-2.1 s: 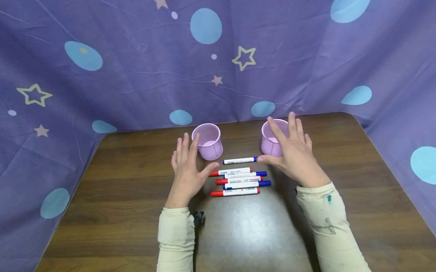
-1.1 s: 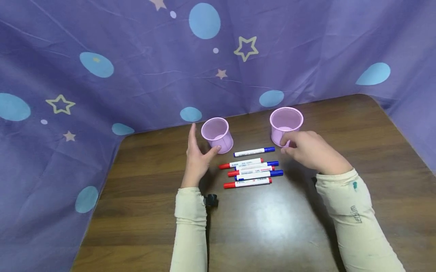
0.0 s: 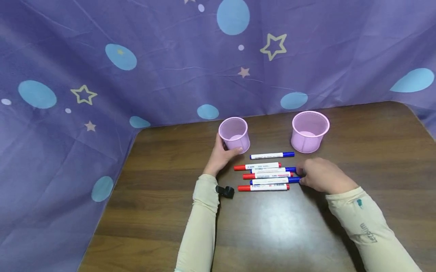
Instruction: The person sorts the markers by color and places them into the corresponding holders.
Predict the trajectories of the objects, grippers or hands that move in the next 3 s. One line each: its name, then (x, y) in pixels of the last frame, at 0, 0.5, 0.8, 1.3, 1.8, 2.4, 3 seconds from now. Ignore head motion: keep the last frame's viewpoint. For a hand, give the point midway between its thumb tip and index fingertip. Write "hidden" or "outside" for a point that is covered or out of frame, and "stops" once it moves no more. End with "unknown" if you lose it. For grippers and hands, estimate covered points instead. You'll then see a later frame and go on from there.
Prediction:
white marker with blue cap: (275, 181) (276, 180) (277, 181) (285, 178) (296, 174) (320, 165) (309, 161)
right hand: (297, 181) (298, 180) (299, 180) (305, 175) (312, 169) (317, 155) (308, 152)

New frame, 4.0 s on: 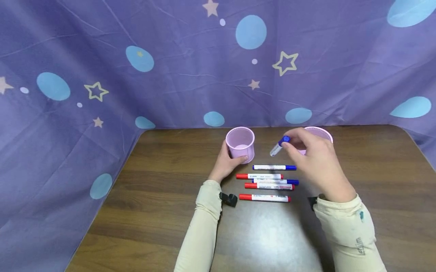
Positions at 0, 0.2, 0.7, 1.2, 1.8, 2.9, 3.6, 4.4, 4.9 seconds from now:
white marker with blue cap: (279, 147) (268, 140) (258, 137) (246, 146) stops
white marker with blue cap: (275, 167) (275, 167) (275, 167) (275, 167) (275, 167) (275, 167) (278, 168) (284, 162) (288, 156)
right hand: (278, 142) (269, 138) (259, 139) (245, 149) (246, 147) (286, 169) (290, 173) (292, 164) (290, 152)

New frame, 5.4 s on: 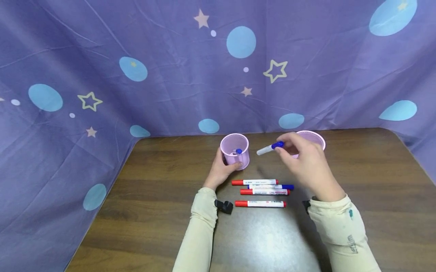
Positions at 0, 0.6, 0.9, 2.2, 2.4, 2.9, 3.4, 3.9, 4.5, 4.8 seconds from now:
white marker with blue cap: (270, 148) (246, 149) (243, 151) (239, 152) (237, 153) stops
right hand: (272, 146) (249, 151) (244, 153) (239, 153) (239, 153) (254, 151) (273, 168) (285, 186) (290, 189) (288, 187)

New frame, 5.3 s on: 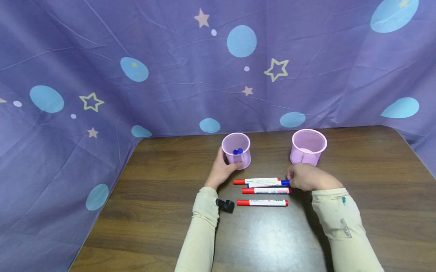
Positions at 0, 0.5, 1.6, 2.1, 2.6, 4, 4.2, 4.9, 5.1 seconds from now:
white marker with blue cap: (269, 184) (269, 181) (274, 163) (276, 155) (272, 147) (250, 148) (247, 148) stops
right hand: (287, 184) (283, 178) (275, 157) (276, 149) (275, 143) (251, 148) (248, 149) (261, 145) (281, 137)

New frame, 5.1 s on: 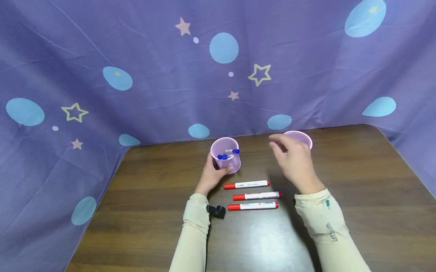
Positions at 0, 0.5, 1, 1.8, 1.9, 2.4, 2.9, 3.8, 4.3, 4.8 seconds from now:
white marker with red cap: (247, 184) (247, 184) (247, 184) (247, 184) (247, 184) (247, 184) (247, 184) (247, 184) (248, 178) (244, 176)
wide lilac pen holder: (298, 141) (298, 141) (291, 151) (296, 150) (296, 150) (301, 149) (301, 150) (289, 158) stops
left hand: (220, 157) (220, 158) (218, 158) (214, 159) (215, 160) (211, 168) (213, 185) (223, 188) (225, 182) (225, 175)
right hand: (267, 140) (293, 137) (292, 142) (292, 142) (293, 142) (292, 150) (289, 148) (277, 153) stops

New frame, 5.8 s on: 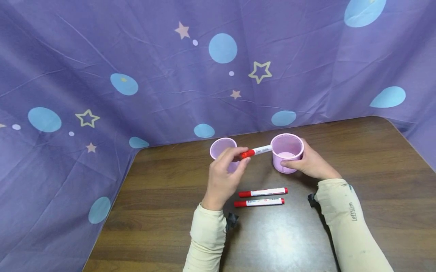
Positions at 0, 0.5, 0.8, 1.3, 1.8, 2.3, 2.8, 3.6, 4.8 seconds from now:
white marker with red cap: (258, 151) (270, 156) (273, 156) (289, 153) stops
white marker with red cap: (263, 192) (263, 192) (263, 192) (263, 192) (263, 192) (263, 192) (263, 192) (265, 191) (252, 166)
left hand: (244, 155) (258, 159) (262, 159) (254, 158) (250, 169) (242, 181) (236, 194) (238, 193) (240, 167)

